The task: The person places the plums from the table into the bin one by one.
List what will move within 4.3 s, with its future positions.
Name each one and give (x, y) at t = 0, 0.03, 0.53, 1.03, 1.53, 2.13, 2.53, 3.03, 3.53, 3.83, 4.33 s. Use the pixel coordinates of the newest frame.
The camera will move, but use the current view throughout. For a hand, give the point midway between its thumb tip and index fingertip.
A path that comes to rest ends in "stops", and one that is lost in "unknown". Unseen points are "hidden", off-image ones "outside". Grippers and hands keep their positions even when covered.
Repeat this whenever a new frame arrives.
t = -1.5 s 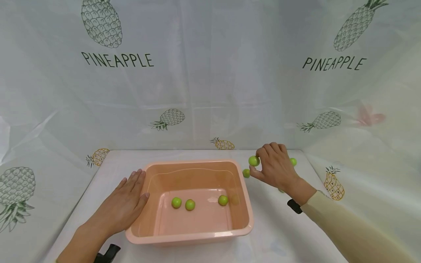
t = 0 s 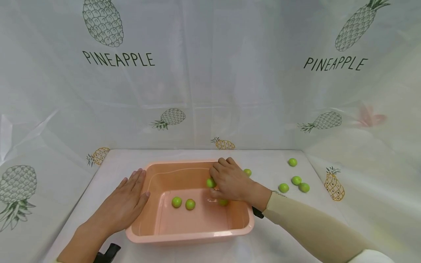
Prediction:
green plum: (210, 183) (211, 183) (195, 196) stops
green plum: (247, 172) (247, 172) (247, 172) (247, 172) (247, 172) (254, 169) (258, 166) (263, 164) (264, 162) stops
right hand: (214, 185) (214, 185) (213, 185) (227, 166) (254, 165) (249, 174) (254, 170) (269, 164) (272, 162) stops

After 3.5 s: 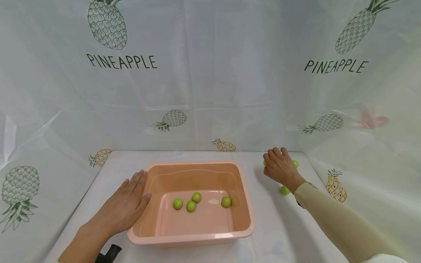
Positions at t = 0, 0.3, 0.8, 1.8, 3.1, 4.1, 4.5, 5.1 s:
green plum: (266, 164) (265, 164) (265, 161) (259, 156) (215, 181) (208, 199) stops
right hand: (273, 164) (272, 164) (271, 162) (265, 158) (217, 184) (220, 178) (246, 166) (289, 178)

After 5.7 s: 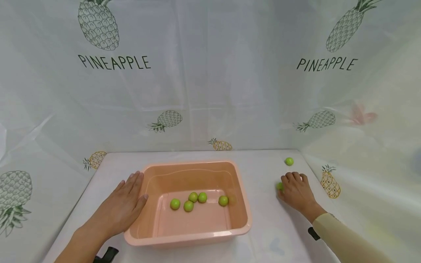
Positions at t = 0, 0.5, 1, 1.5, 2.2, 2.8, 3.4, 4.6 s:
green plum: (280, 186) (281, 187) (281, 185) (279, 176) (257, 158) (231, 165) (214, 177) (217, 191)
right hand: (286, 189) (288, 190) (288, 190) (287, 179) (265, 161) (238, 167) (219, 180) (221, 177)

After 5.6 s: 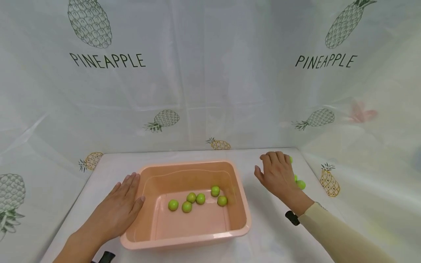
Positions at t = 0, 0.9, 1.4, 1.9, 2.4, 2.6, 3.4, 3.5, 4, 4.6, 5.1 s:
green plum: (301, 185) (301, 185) (298, 184) (299, 185) (300, 186) (300, 187) (292, 178) (290, 177) (283, 173) (261, 168) (234, 167)
right hand: (264, 163) (307, 190) (307, 191) (309, 190) (309, 192) (309, 192) (300, 183) (298, 182) (291, 178) (271, 171) (239, 171)

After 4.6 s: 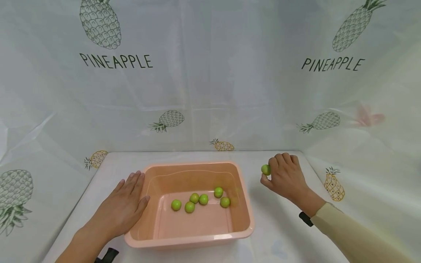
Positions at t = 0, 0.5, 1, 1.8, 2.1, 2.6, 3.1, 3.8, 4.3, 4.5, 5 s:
green plum: (266, 169) (238, 168) (218, 189) (216, 202) stops
right hand: (275, 174) (244, 172) (221, 193) (220, 194) (221, 191) (251, 169) (293, 177) (303, 185) (306, 184) (306, 183) (301, 179)

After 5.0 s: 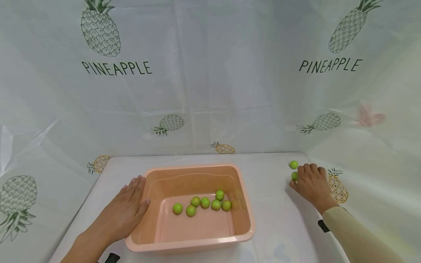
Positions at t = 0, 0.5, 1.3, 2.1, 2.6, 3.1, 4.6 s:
green plum: (295, 176) (282, 169) (245, 164) (210, 198) (208, 222) stops
right hand: (303, 180) (290, 174) (251, 167) (214, 203) (212, 204) (221, 188) (298, 168)

